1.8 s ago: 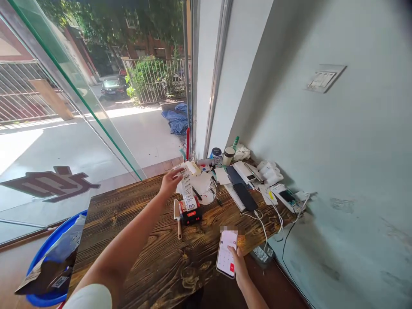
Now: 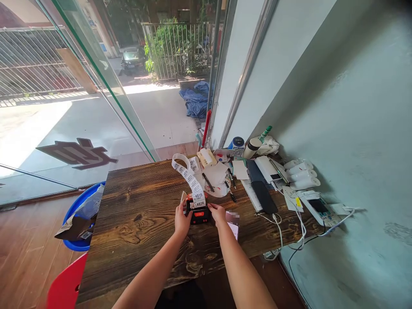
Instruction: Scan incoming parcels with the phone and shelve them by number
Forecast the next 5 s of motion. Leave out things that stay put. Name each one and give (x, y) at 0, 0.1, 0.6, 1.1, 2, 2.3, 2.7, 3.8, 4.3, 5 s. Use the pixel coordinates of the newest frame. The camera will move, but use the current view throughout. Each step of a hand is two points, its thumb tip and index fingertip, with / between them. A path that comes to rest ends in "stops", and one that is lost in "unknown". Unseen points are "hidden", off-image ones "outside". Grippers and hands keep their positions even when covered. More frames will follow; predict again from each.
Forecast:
small knife with wooden handle: (183, 200) (183, 200) (183, 200) (183, 200) (183, 200) (183, 200) (182, 209) (160, 191) stops
left hand: (189, 211)/(186, 201) (190, 210)/(190, 203) (187, 203)/(190, 195) (186, 213)/(195, 206) (189, 214)/(196, 207) (187, 210)/(192, 204) (181, 226)/(179, 223) (197, 211)/(189, 195) (196, 225)/(186, 198) (196, 226)/(187, 198)
right hand: (207, 202)/(206, 202) (207, 202)/(207, 202) (203, 204)/(205, 203) (205, 206)/(207, 206) (203, 214)/(209, 204) (202, 226)/(209, 216) (199, 238)/(207, 226) (221, 241)/(236, 236) stops

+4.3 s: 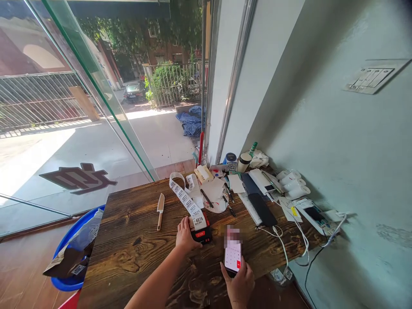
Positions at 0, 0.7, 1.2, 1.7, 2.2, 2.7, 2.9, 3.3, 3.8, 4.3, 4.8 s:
smartphone: (232, 252) (232, 252) (233, 252) (232, 252) (233, 253) (233, 253) (232, 253) (232, 253) (234, 255) (224, 280) hidden
left hand: (198, 246)/(186, 217) (198, 247)/(187, 216) (197, 248)/(187, 216) (198, 249)/(188, 216) (198, 248)/(187, 216) (198, 248)/(187, 215) (198, 248)/(187, 215) (198, 245)/(191, 222) (201, 250)/(194, 222) (199, 285)/(207, 278) unknown
right hand: (224, 262)/(240, 255) (223, 262)/(241, 256) (223, 262)/(241, 256) (223, 261)/(240, 256) (223, 261)/(241, 255) (223, 261)/(241, 255) (223, 261)/(241, 255) (223, 262)/(241, 255) (225, 261)/(241, 256) (213, 300)/(229, 290) unknown

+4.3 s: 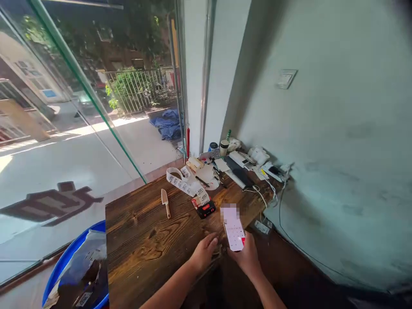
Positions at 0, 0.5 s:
smartphone: (233, 228) outside
left hand: (218, 237)/(220, 234) outside
right hand: (229, 244)/(237, 234) outside

